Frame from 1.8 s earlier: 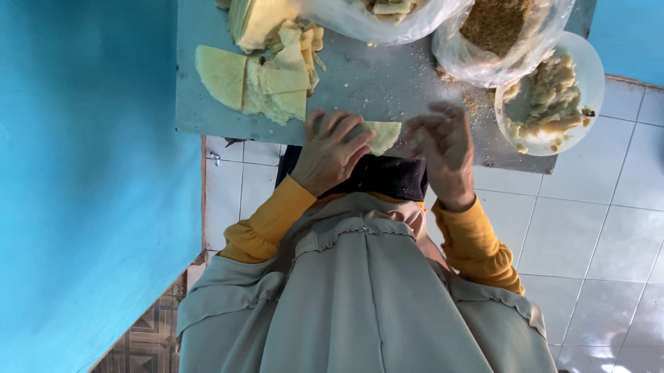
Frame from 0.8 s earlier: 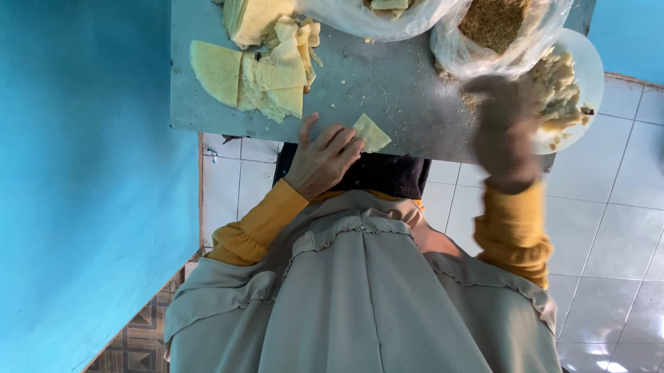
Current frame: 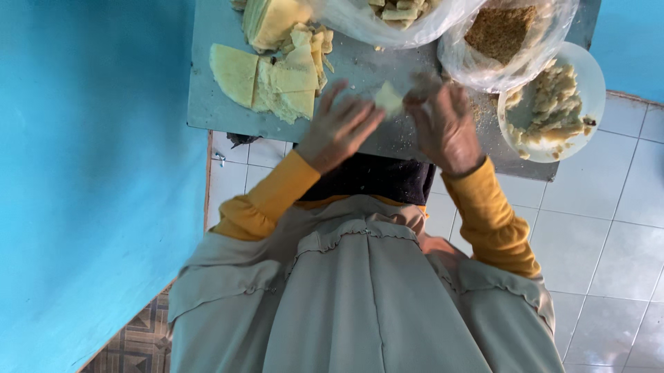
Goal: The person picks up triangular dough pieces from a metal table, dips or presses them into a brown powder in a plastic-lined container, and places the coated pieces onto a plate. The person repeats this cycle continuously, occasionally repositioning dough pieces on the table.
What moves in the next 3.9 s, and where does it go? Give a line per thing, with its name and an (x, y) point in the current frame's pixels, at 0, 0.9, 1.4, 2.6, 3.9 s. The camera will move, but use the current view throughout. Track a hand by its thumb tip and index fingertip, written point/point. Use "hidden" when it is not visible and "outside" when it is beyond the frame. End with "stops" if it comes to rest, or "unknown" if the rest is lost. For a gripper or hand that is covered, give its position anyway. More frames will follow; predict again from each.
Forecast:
triangular pale dough wrapper: (388, 99) (379, 129) stops
torn scrap of dough wrapper: hidden hidden hidden (345, 45) (353, 102)
left hand: (370, 120)/(379, 110) (355, 157)/(368, 140) (337, 120)/(340, 105) (340, 57)/(327, 23) (353, 115)/(351, 108)
right hand: (410, 107)/(413, 81) (397, 121)/(380, 99) (431, 124)/(404, 116) (358, 44)/outside (380, 36)/outside

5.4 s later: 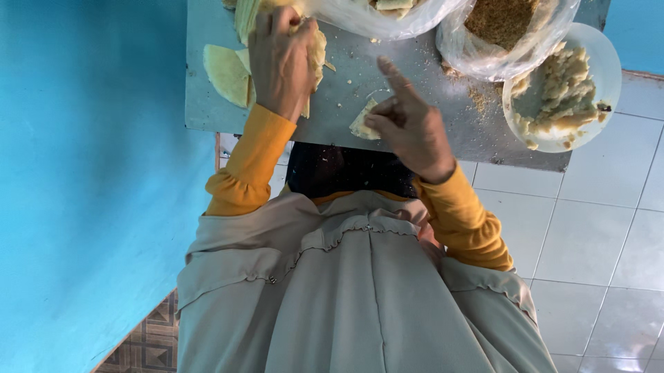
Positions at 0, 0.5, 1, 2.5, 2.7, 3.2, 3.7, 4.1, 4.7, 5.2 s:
triangular pale dough wrapper: (366, 122) (367, 121) (375, 124) (373, 120) (374, 119) (371, 117) (371, 121) (373, 112) (373, 116) (371, 108)
left hand: (306, 49)/(313, 23) (296, 44)/(306, 26) (315, 69)/(317, 65) (359, 129)/(355, 123) (354, 134)/(359, 121) (360, 142)/(367, 126) (362, 126)/(365, 118) (363, 130)/(368, 115) (362, 122)/(367, 116) (363, 131)/(362, 117)
right hand: (369, 120)/(386, 59) (375, 123)/(394, 68) (496, 24)/(498, 12) (401, 121)/(397, 97) (396, 123)/(396, 90) (387, 130)/(384, 93) (371, 118)/(369, 70) (382, 128)/(386, 91) (386, 118)/(387, 83) (382, 116)/(380, 87)

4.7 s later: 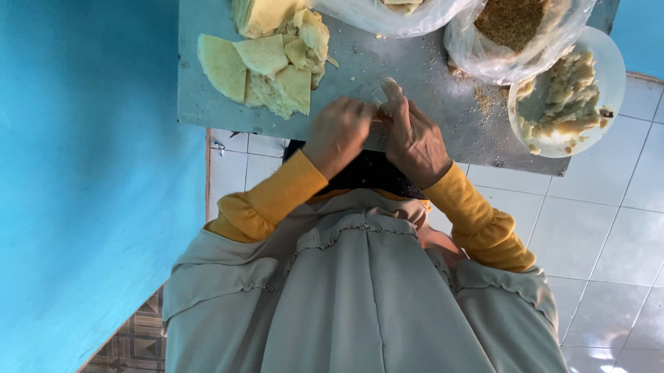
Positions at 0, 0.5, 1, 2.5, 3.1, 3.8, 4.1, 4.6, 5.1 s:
triangular pale dough wrapper: (377, 115) (375, 106) (376, 96) hidden hidden hidden hidden hidden hidden
triangular pale dough wrapper: hidden hidden hidden (421, 109) (380, 113) (382, 123) stops
triangular pale dough wrapper: hidden hidden hidden (344, 106) (305, 79) stops
left hand: (364, 119)/(369, 113) (365, 130)/(364, 115) (367, 103)/(350, 61) (329, 89)/(336, 84) (374, 109)/(371, 100) (380, 153)/(384, 133) (378, 153)/(384, 131) (377, 152)/(382, 131) (378, 156)/(394, 137)
right hand: (390, 117)/(394, 82) (385, 115)/(386, 85) (395, 121)/(395, 75) (438, 101)/(450, 57) (401, 102)/(413, 50) (392, 124)/(375, 98) (401, 123)/(381, 98) (395, 120)/(382, 105) (401, 139)/(382, 124)

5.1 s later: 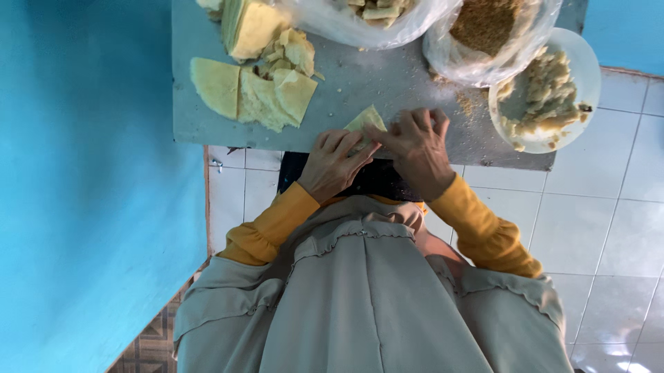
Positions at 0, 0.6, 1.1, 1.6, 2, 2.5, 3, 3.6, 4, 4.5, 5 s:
triangular pale dough wrapper: (365, 125) (365, 132) (365, 130) (365, 129) (367, 127) (365, 123) (361, 120) (365, 118) (366, 114) (369, 116) (361, 102)
left hand: (368, 161)/(381, 141) (348, 143)/(344, 128) (346, 140)/(339, 127) (344, 138)/(342, 130) (350, 147)/(357, 127) (353, 145)/(361, 133) (356, 144)/(359, 129) (356, 121)/(355, 112) (354, 132)/(351, 124) (360, 133)/(355, 112) (283, 85)/(280, 74)
right hand: (389, 143)/(369, 129) (466, 23)/outside (410, 92)/(414, 84) (391, 143)/(389, 129) (390, 139)/(389, 111) (373, 147)/(385, 118) (374, 132)/(371, 101) (379, 123)/(379, 89) (374, 124)/(374, 94) (380, 144)/(378, 108) (374, 108)/(375, 72)

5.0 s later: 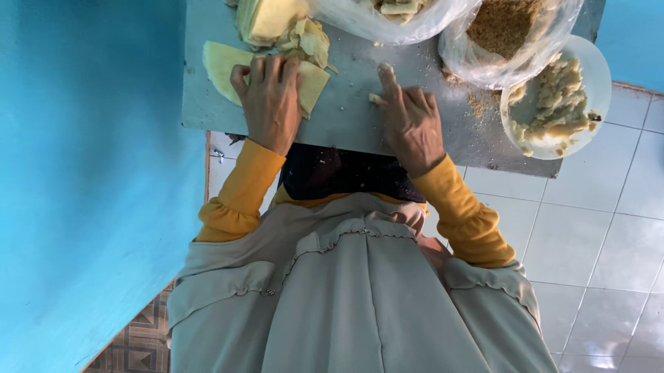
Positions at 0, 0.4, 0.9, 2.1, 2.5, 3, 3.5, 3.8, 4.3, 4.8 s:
triangular pale dough wrapper: (309, 84) (310, 82) (359, 93) (380, 122) (376, 125) (372, 125) (375, 127) (375, 127) (372, 127) (368, 123)
left hand: (298, 77)/(295, 66) (295, 74)/(293, 67) (362, 108)/(355, 87) (369, 152)/(364, 137) (359, 152)/(364, 142) (356, 153)/(363, 141) (359, 147)/(357, 136) (353, 135)/(348, 131) (340, 135)/(343, 125) (345, 135)/(342, 126)
right hand: (388, 107)/(393, 69) (424, 58)/outside (367, 108)/(386, 59) (566, 120)/(538, 90) (559, 105)/(534, 99) (400, 119)/(376, 90) (449, 103)/(437, 104) (487, 11)/outside (503, 17)/outside (385, 142)/(372, 121)

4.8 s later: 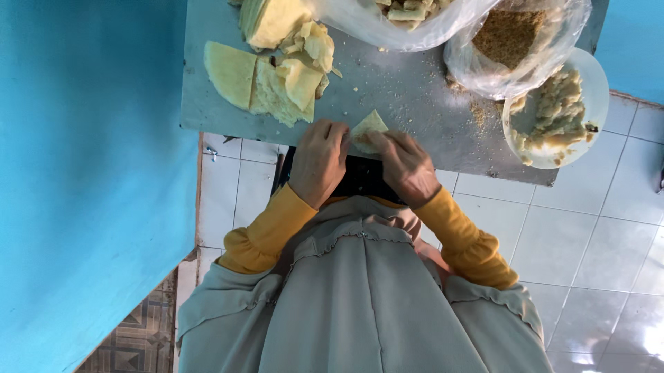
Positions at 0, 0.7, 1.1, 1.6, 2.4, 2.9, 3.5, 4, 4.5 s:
triangular pale dough wrapper: (368, 132) (374, 134) (376, 133) (374, 131) (371, 121) (371, 130) (372, 119) (374, 117) hidden
left hand: (346, 142)/(343, 134) (352, 145)/(358, 133) (354, 153)/(366, 138) (353, 149)/(365, 139) (357, 140)/(368, 128) (363, 128)/(365, 125) (360, 137)/(361, 127) (372, 128)/(374, 95) (298, 77)/(296, 69)
right hand: (385, 150)/(374, 130) (400, 140)/(405, 108) (398, 141)/(398, 110) (396, 145)/(399, 104) (379, 129)/(387, 82) (382, 130)/(385, 86) (382, 131)/(388, 102) (384, 138)/(386, 101) (413, 71)/(408, 47)

